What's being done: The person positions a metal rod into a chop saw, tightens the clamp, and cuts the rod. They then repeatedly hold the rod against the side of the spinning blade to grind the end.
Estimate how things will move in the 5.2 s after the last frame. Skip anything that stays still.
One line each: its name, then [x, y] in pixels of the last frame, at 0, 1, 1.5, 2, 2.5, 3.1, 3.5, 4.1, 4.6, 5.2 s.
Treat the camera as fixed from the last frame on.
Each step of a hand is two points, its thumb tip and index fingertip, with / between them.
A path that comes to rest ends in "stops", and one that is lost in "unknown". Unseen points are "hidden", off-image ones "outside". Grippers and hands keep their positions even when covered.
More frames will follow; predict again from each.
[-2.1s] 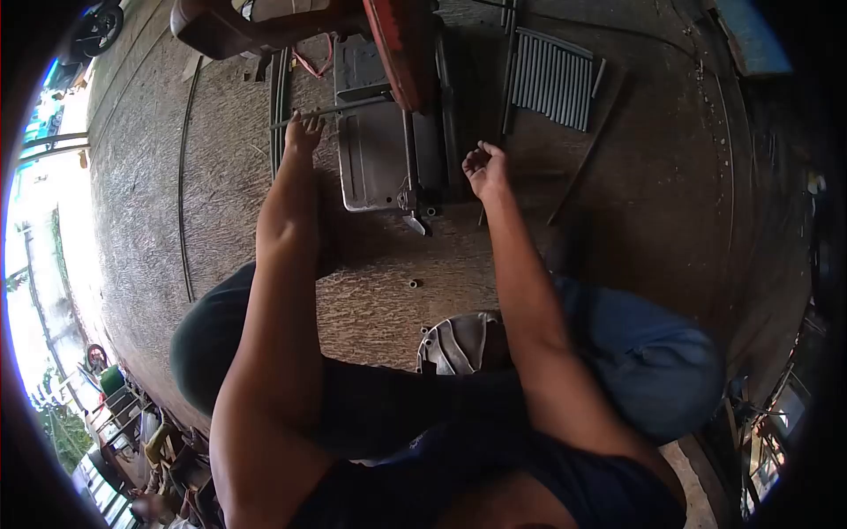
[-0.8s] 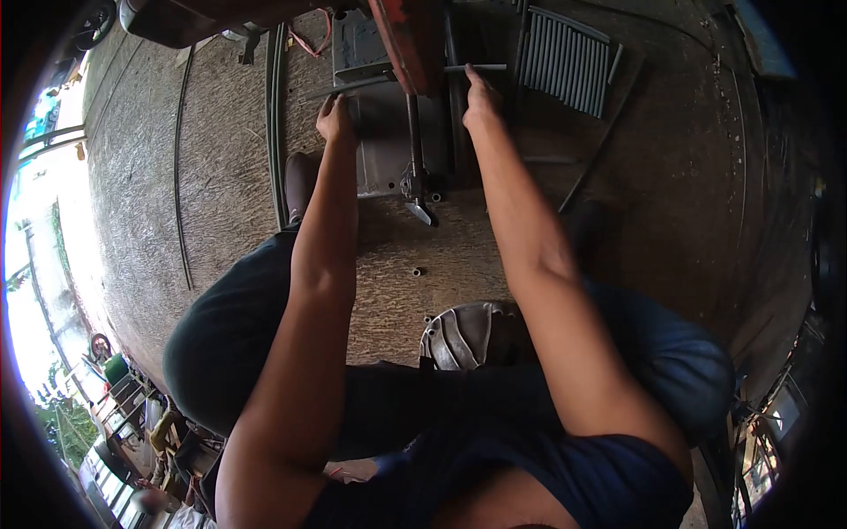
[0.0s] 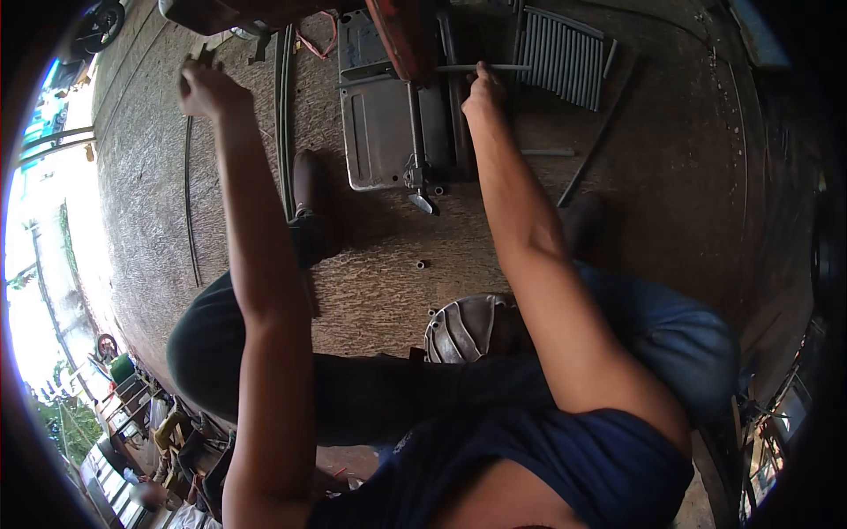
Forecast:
short metal rod: [537, 152] [530, 133] [488, 78] [485, 74] [489, 74] stops
red chop saw head with handle: [400, 26] [382, 19] [392, 35] [384, 28] [377, 28] [361, 22] [357, 20] [362, 23] [379, 37] [389, 56]
left hand: [189, 64]/[190, 57] outside outside outside outside outside outside outside [261, 5]/outside [249, 38]/[247, 8]
right hand: [476, 61]/[477, 67] [521, 122]/[518, 124] [486, 70]/[485, 72] [480, 64]/[481, 66] [483, 64]/[484, 65] [486, 63]/[485, 66] [484, 63]/[482, 65] [483, 61]/[483, 64] [484, 61]/[484, 62] [491, 63]/[490, 64]

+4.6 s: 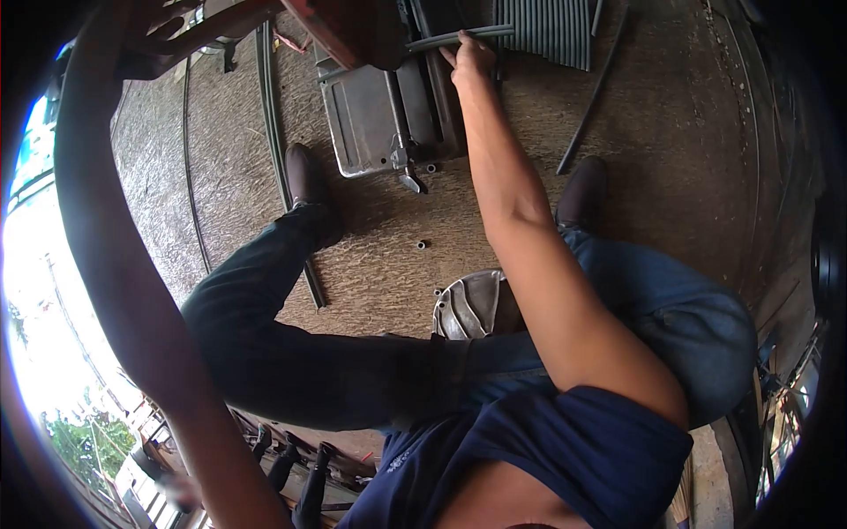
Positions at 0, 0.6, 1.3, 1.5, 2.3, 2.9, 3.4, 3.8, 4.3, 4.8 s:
red chop saw head with handle: [344, 24] [350, 43] [363, 58] [364, 59] [369, 69] [373, 76] [375, 78] [374, 75] [374, 70] [372, 67]
left hand: [208, 22]/[212, 4] [193, 59]/[188, 32] [261, 91]/[242, 75] [258, 90]/[239, 72] [281, 122]/[274, 99] [290, 122]/[252, 96] [309, 131]/[276, 101] [310, 129]/[273, 105] [300, 135]/[277, 108] [293, 132]/[280, 103]

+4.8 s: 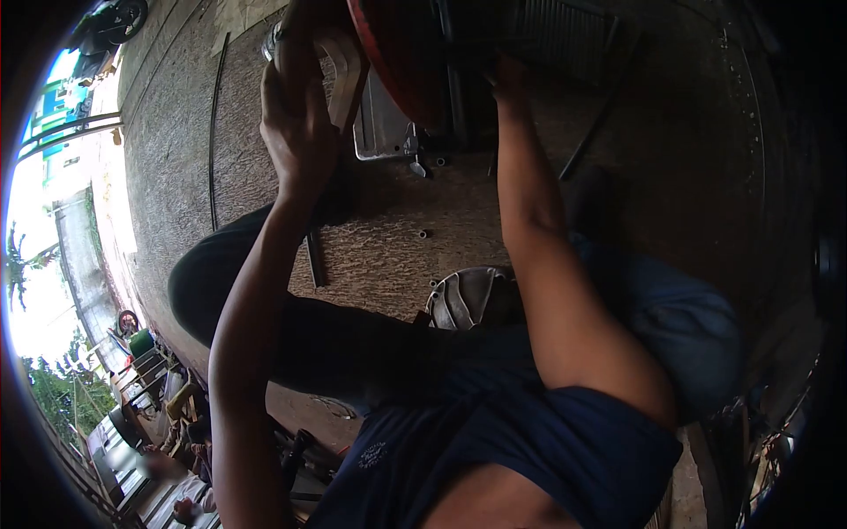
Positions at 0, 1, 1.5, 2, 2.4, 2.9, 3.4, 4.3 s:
left hand: [320, 96]/[313, 68] [328, 96]/[308, 61] [323, 93]/[304, 60] [320, 90]/[286, 60] [323, 88]/[304, 60] [330, 98]/[310, 64] [318, 86]/[278, 63] [331, 91]/[294, 60]

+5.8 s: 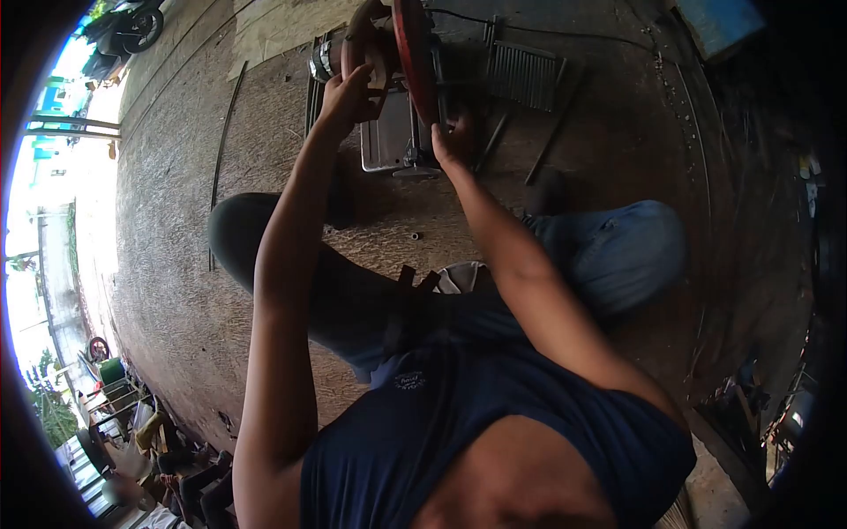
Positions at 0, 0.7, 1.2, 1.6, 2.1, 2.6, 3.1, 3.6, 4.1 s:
red chop saw head with handle: [408, 56] [388, 37] [384, 43] [399, 48] [397, 49] [396, 51] [395, 52] [396, 60] [398, 60]
left hand: [368, 63]/[368, 74] [354, 25]/[358, 29] [360, 17]/[373, 14] [352, 19]/[359, 21] unknown
right hand: [435, 124]/[456, 109] [399, 68]/[404, 17] [394, 51]/[404, 4] [387, 24]/outside unknown

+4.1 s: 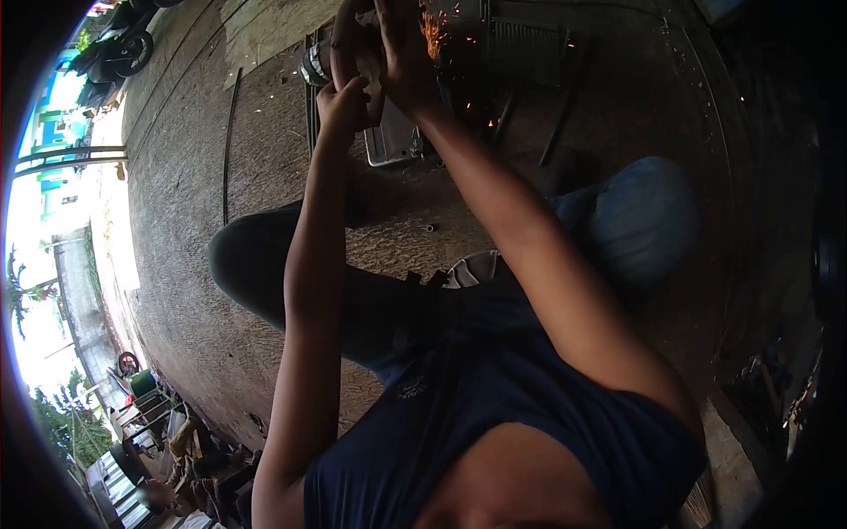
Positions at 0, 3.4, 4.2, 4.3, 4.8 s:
right hand: [378, 44]/outside [365, 54]/[383, 13] [367, 59]/[386, 16] [369, 59]/[387, 17] [376, 58]/[392, 20]

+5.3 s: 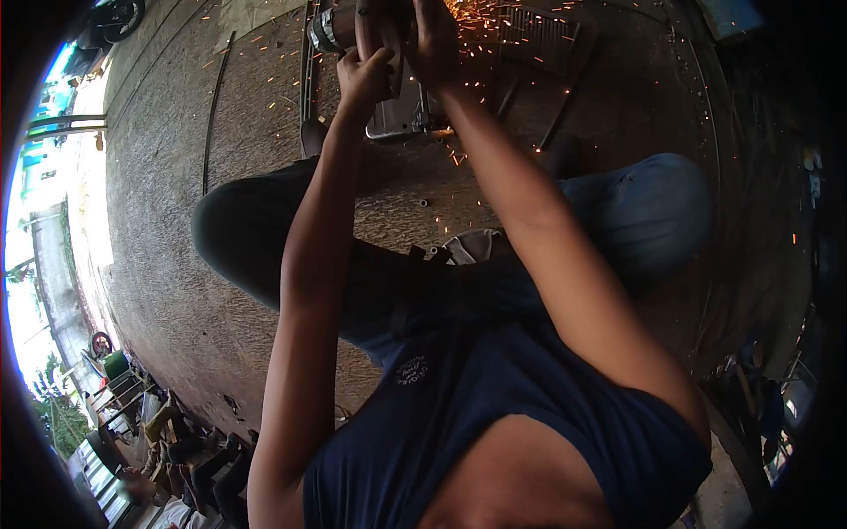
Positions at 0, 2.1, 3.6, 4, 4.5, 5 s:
long metal rod: hidden [483, 61] [516, 60] [535, 22] [540, 21] [518, 29]
red chop saw head with handle: [404, 26] outside outside outside outside outside
left hand: [390, 50]/[385, 56] outside outside outside outside outside
right hand: [408, 15]/outside [506, 63]/[500, 67] [511, 41]/[503, 50] [545, 30]/[534, 35] [551, 33]/[547, 36] [533, 37]/[533, 51]

